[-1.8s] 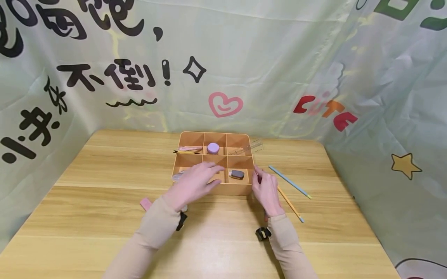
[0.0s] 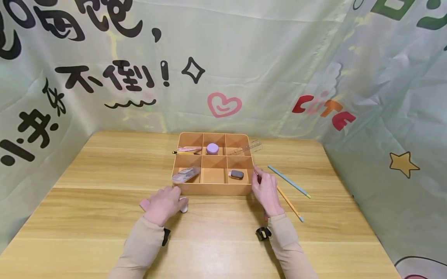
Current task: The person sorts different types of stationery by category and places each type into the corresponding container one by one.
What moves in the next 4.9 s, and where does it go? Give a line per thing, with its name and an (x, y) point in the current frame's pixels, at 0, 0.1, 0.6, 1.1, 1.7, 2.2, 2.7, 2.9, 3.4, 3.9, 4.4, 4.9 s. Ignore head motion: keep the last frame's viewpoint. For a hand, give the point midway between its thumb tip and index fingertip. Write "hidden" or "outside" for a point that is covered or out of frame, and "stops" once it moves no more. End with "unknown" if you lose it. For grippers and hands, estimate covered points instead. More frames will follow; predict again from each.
pale lavender rounded eraser: (184, 207) (184, 207) (184, 205) (186, 203) (190, 203) (191, 204) (193, 204) (194, 205) (203, 199) (216, 183) (234, 173) (242, 173)
left hand: (184, 204) (184, 203) (185, 206) (189, 207) (192, 207) (192, 209) (197, 210) (197, 209) (207, 203) (222, 186) (238, 175) (244, 174)

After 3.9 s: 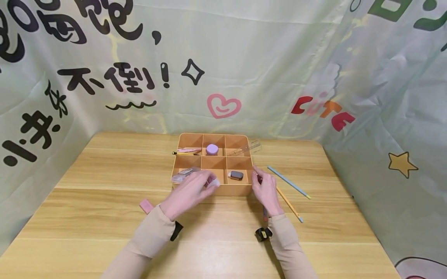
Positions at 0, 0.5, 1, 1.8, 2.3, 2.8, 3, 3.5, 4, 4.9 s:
pale lavender rounded eraser: (215, 183) (233, 174) (241, 173) (237, 178) (235, 182) stops
left hand: (221, 186) (237, 175) (243, 174) (243, 177) (228, 169) (159, 168) (159, 179) (163, 196) (165, 199) (166, 203)

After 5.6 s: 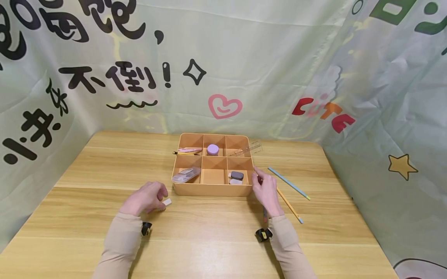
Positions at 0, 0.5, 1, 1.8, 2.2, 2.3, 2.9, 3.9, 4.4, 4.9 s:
white rectangular eraser: (166, 202) (166, 203) (166, 203) (166, 199) (165, 190) (164, 184) (160, 161) (213, 168) (236, 171) hidden
left hand: (167, 205) (167, 207) (167, 208) (168, 203) (168, 194) (168, 189) (163, 163) (218, 170) (238, 173) (242, 176)

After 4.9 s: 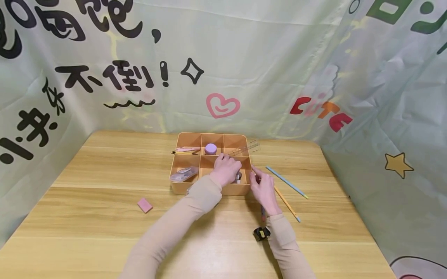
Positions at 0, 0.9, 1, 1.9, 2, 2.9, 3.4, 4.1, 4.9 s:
left hand: (240, 175) (243, 173) (239, 173) (151, 176) (148, 185) (149, 204) (149, 207) (148, 208) (151, 203)

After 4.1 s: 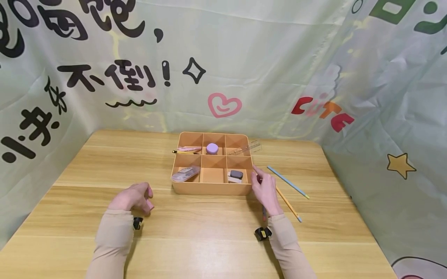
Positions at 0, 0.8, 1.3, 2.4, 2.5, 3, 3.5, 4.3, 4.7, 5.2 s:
pink eraser: (148, 205) (149, 202) (154, 194) (196, 172) (203, 172) (232, 174) (240, 172) stops
left hand: (150, 207) (153, 202) (160, 195) (202, 174) (208, 174) (239, 174) (245, 171) (235, 156) (183, 149) (183, 165)

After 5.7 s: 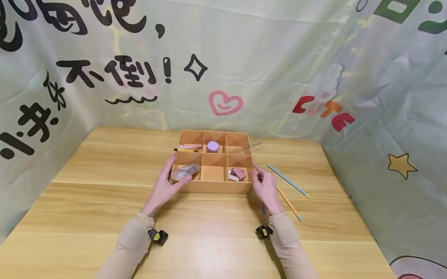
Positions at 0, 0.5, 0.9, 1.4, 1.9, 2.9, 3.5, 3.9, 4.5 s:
light blue pencil: (288, 181) (288, 181) (288, 181) (288, 181) (288, 181) (288, 181) (290, 173) (292, 166) (288, 155)
right hand: (257, 168) (262, 171) (282, 166) (303, 184) (306, 193) (306, 194) (307, 188) (309, 179) (307, 167)

